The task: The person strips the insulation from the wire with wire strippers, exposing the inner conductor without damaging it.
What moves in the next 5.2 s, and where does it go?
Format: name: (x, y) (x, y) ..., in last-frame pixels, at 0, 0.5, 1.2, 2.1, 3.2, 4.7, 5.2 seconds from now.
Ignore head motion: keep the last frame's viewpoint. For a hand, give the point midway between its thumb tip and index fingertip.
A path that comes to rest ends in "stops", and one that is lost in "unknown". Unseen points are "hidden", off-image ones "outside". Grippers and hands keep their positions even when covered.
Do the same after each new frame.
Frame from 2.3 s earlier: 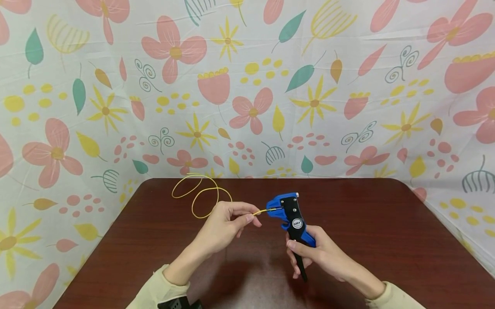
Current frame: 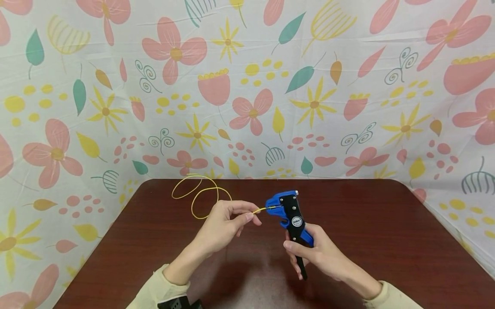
right hand: (294, 242) (296, 237) (295, 238) (296, 238) (299, 237) stops

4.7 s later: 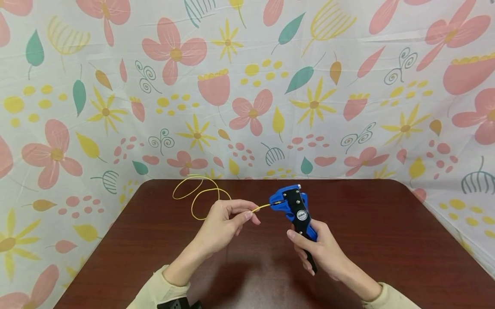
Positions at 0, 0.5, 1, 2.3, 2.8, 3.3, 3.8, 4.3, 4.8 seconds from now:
blue and black wire stripper: (302, 218) (302, 217) (316, 209) (311, 216) (310, 221) stops
right hand: (299, 234) (300, 234) (311, 223) (311, 233) stops

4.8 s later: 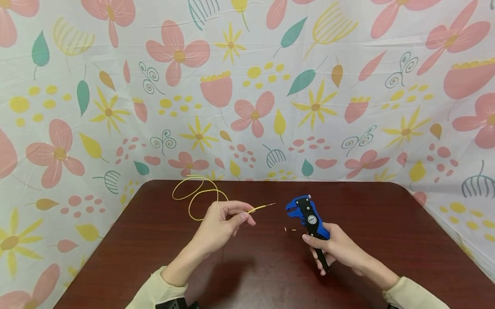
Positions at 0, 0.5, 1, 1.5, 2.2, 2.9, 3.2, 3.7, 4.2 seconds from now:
blue and black wire stripper: (312, 222) (309, 223) (306, 221) (303, 221) (299, 224) (293, 227) stops
right hand: (312, 236) (310, 239) (306, 235) (303, 235) (297, 239) (292, 245) (290, 244) stops

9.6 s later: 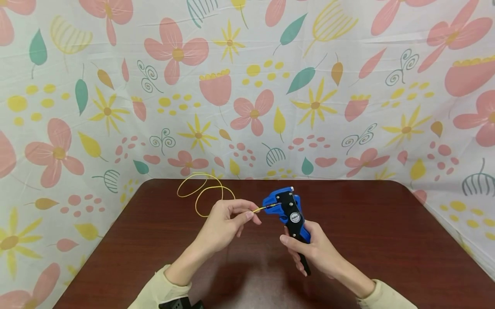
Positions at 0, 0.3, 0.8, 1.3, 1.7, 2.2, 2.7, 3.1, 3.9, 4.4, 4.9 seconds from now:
blue and black wire stripper: (295, 220) (296, 220) (297, 220) (297, 219) (297, 219) (297, 219) (299, 217) (300, 217) (304, 213) (306, 213) (308, 215)
left hand: (264, 214) (265, 214) (266, 213) (265, 213) (265, 213) (264, 213) (262, 212) (262, 213) (257, 212) stops
right hand: (292, 238) (293, 237) (294, 236) (293, 235) (293, 235) (293, 235) (294, 233) (295, 232) (299, 228) (302, 228) (304, 230)

